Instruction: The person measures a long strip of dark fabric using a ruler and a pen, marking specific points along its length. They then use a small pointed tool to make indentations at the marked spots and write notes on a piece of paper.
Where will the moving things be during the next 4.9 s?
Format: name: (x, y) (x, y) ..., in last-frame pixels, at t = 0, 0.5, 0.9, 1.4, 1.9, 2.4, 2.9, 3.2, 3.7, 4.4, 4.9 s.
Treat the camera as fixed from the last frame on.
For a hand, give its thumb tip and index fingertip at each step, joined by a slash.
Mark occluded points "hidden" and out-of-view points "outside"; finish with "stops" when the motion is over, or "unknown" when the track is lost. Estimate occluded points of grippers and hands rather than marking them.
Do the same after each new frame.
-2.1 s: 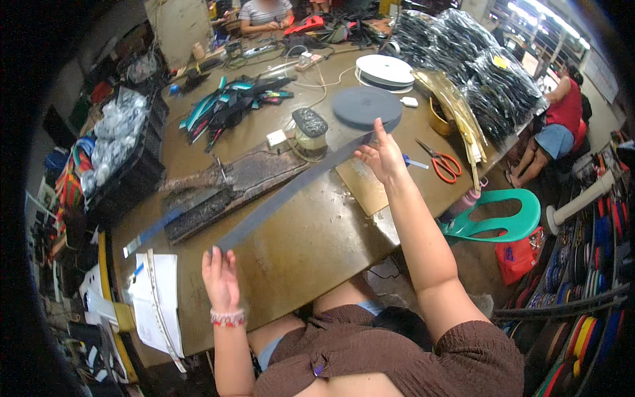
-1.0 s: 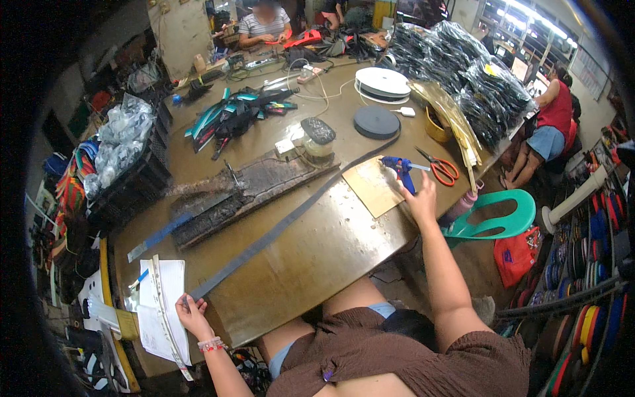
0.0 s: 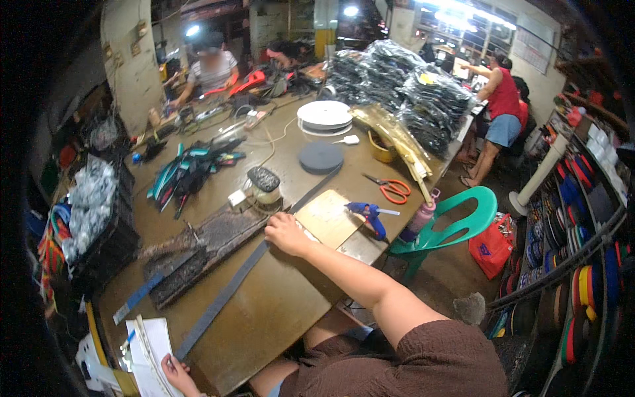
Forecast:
gray webbing strip with its roll: (263, 248) (262, 256) (257, 262) (253, 268) stops
left hand: (170, 356)/(168, 353) (180, 360)/(176, 362) (174, 363)/(172, 362) outside outside outside outside outside outside (233, 344)/(230, 339) (125, 390)/(123, 388)
right hand: (267, 236)/(269, 230) (264, 246)/(265, 240) (256, 266)/(260, 263) (258, 265)/(260, 261) (259, 265)/(261, 260) (258, 265)/(262, 261) (260, 264)/(261, 260) (259, 264)/(261, 260) (259, 263)/(261, 259) (266, 265)/(266, 261) (274, 249)/(275, 246)

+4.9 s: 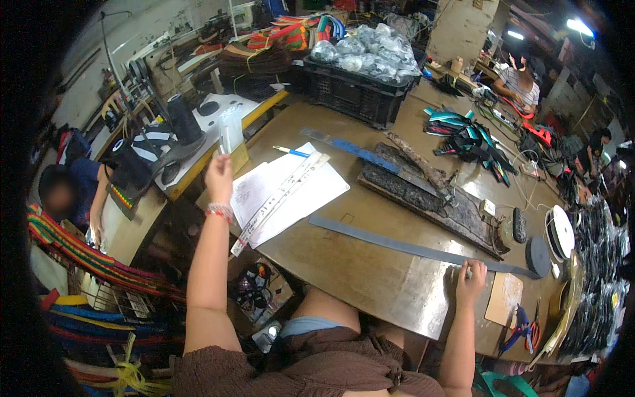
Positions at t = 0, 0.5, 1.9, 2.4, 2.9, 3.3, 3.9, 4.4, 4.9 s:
left hand: (229, 161)/(228, 158) (212, 149)/(211, 143) (311, 282)/(314, 284) (300, 270)/(308, 264) (280, 279)/(274, 268) (330, 305)/(337, 302) (337, 324)/(333, 311) (330, 318)/(325, 306) (330, 314)/(326, 304)
right hand: (464, 265)/(467, 265) (455, 265)/(459, 265) (452, 263)/(456, 264) (401, 309)/(406, 303) (420, 344)/(425, 344) (420, 345)/(417, 338) (399, 353)/(407, 346) (330, 308)/(347, 318) (330, 306)/(346, 316)

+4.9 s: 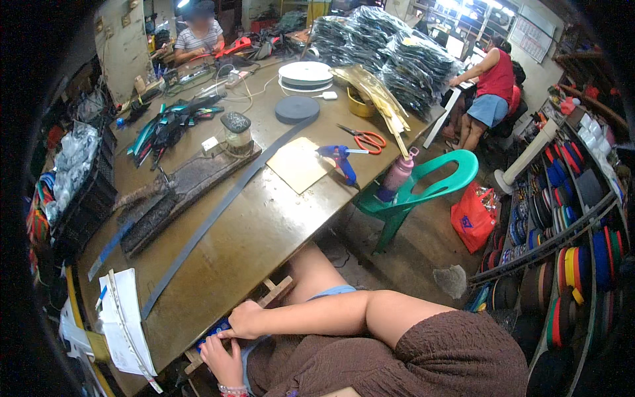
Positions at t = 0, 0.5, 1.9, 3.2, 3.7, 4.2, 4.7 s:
slim gray and black pen: hidden hidden (224, 340) (203, 297) (227, 299) (240, 285) (238, 295)
left hand: (233, 342)/(221, 341) (232, 343)/(220, 339) (220, 341)/(231, 344) (203, 306)/(219, 304) (232, 308)/(236, 299) (240, 306)/(247, 292) (236, 310)/(241, 300)
right hand: (220, 340)/(245, 327) (220, 339)/(247, 325) (241, 351)/(240, 346) (257, 310)/(254, 298) (217, 283)/(208, 283) (230, 267)/(224, 278) (238, 305)/(242, 286)

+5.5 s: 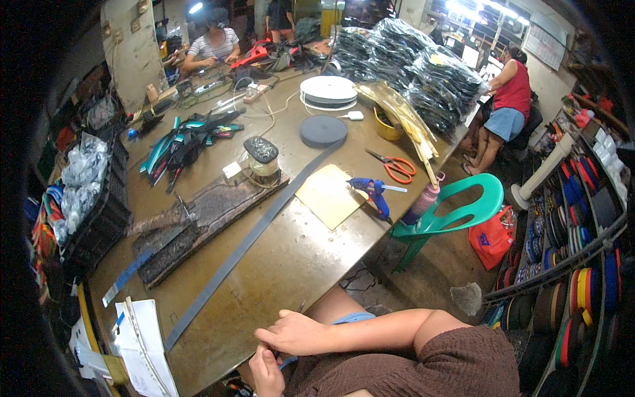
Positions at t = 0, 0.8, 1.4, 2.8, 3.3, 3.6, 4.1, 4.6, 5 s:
slim gray and black pen: (270, 347) (242, 328) (284, 242) (275, 272) (323, 282) (273, 324) (241, 337) (245, 328) (247, 330)
bundle of white measuring template strips: (140, 347) (140, 347) (140, 347) (145, 345) (253, 282) (285, 291) (278, 298) (288, 310) (287, 309)
left hand: (263, 349)/(271, 339) (227, 337)/(222, 328) outside (156, 369)/(148, 369) (232, 327)/(218, 308) (244, 333)/(233, 321) (222, 345)/(218, 344) (219, 335)/(217, 339) (213, 337)/(212, 339)
right hand: (273, 346)/(265, 336) (251, 316)/(231, 305) (273, 236)/(270, 239) (262, 261)/(255, 256) (283, 269)/(280, 255) (266, 326)/(250, 312) (241, 343)/(228, 336) (242, 335)/(230, 323) (243, 334)/(230, 322)

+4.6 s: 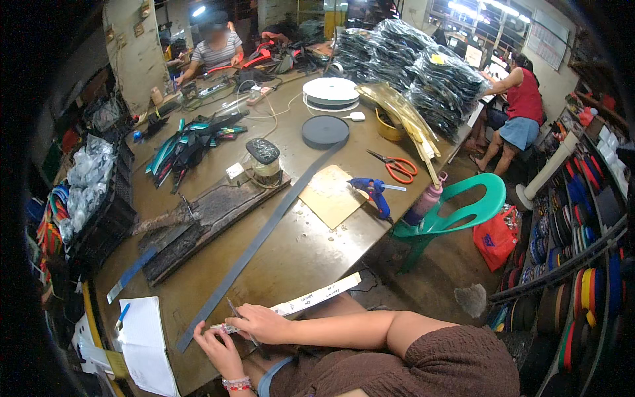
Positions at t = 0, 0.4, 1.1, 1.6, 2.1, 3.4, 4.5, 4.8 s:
slim gray and black pen: (246, 326) (248, 328) (251, 330) (252, 319) (251, 315) (328, 271) (251, 272) (238, 277)
bundle of white measuring template strips: (288, 308) (287, 307) (287, 306) (269, 295) (273, 293) (265, 303) (274, 286) (274, 286)
red rubber band: hidden hidden hidden (201, 339) (151, 236) hidden hidden hidden
left hand: (220, 332)/(218, 335) (215, 334)/(213, 336) (169, 342)/(170, 342) (184, 335)/(181, 332) (132, 236)/(130, 233) (216, 349)/(204, 339) (151, 375)/(136, 380) (160, 376)/(137, 379)
right hand: (243, 332)/(231, 320) (244, 331)/(232, 319) (245, 333)/(234, 321) (241, 326)/(227, 316) (240, 315)/(229, 309) (308, 265)/(306, 257) (240, 263)/(225, 262) (159, 298)/(144, 301)

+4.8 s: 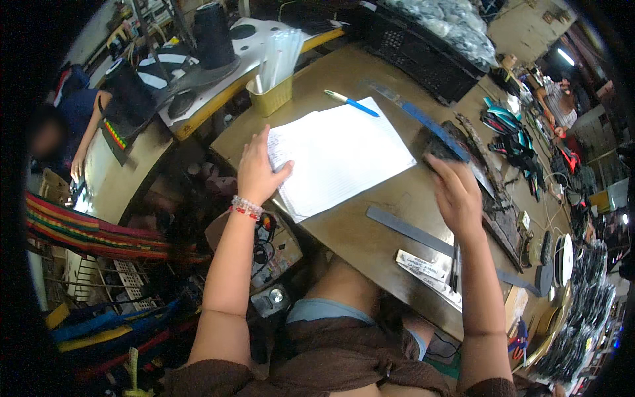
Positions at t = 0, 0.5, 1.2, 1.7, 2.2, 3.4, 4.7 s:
blue and white multicolor pen: (351, 102) (353, 101) (312, 138) (311, 137) (309, 138) (307, 138) (320, 137)
left hand: (289, 163)/(265, 127) (290, 165)/(260, 128) (287, 171)/(274, 149) stops
right hand: (435, 183)/(430, 163) (362, 112)/(363, 109) (286, 138)/(298, 149) (283, 137)/(295, 150) (282, 138)/(293, 149) (279, 139)/(289, 148) (285, 134)/(295, 143)

